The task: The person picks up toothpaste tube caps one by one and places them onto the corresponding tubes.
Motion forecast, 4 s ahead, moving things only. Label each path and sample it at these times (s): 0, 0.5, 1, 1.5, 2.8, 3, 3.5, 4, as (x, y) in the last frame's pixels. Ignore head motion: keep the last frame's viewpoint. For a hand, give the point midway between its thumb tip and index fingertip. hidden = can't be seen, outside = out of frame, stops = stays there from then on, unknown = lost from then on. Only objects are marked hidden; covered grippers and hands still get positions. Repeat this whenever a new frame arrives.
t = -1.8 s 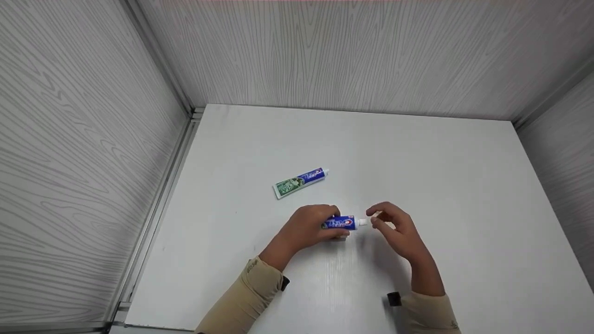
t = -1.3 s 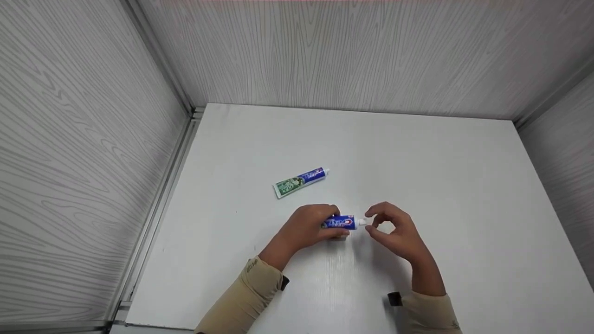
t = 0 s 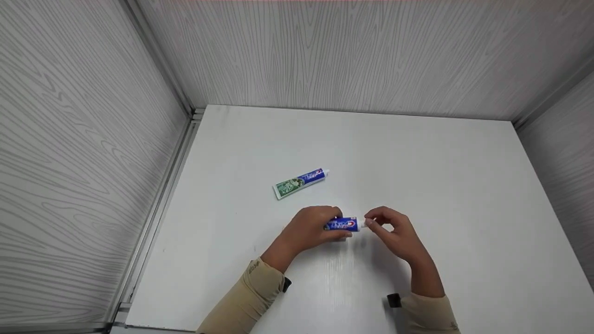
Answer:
blue and green toothpaste tube: (328, 224) (327, 224) (325, 223) (324, 223) (311, 215) stops
small white toothpaste cap: (364, 224) (363, 224) (360, 223) (359, 222) (343, 221) stops
left hand: (343, 224) (342, 224) (338, 223) (337, 221) (325, 211) (325, 211) (323, 208) (319, 197)
right hand: (361, 216) (358, 220) (355, 218) (354, 218) (367, 213) (372, 210) (377, 207) (376, 205)

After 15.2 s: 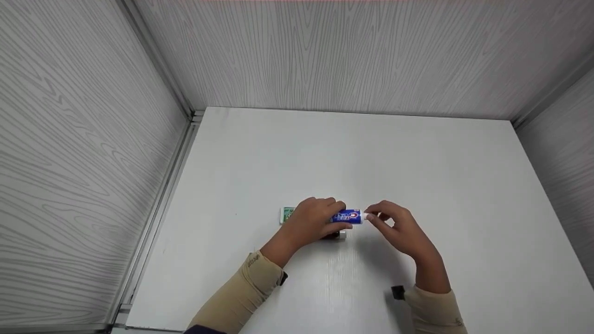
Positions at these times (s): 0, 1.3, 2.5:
blue and green toothpaste tube: (331, 216) (331, 215) (311, 195)
small white toothpaste cap: (367, 216) (366, 215) (344, 198)
left hand: (343, 215) (343, 215) (324, 191)

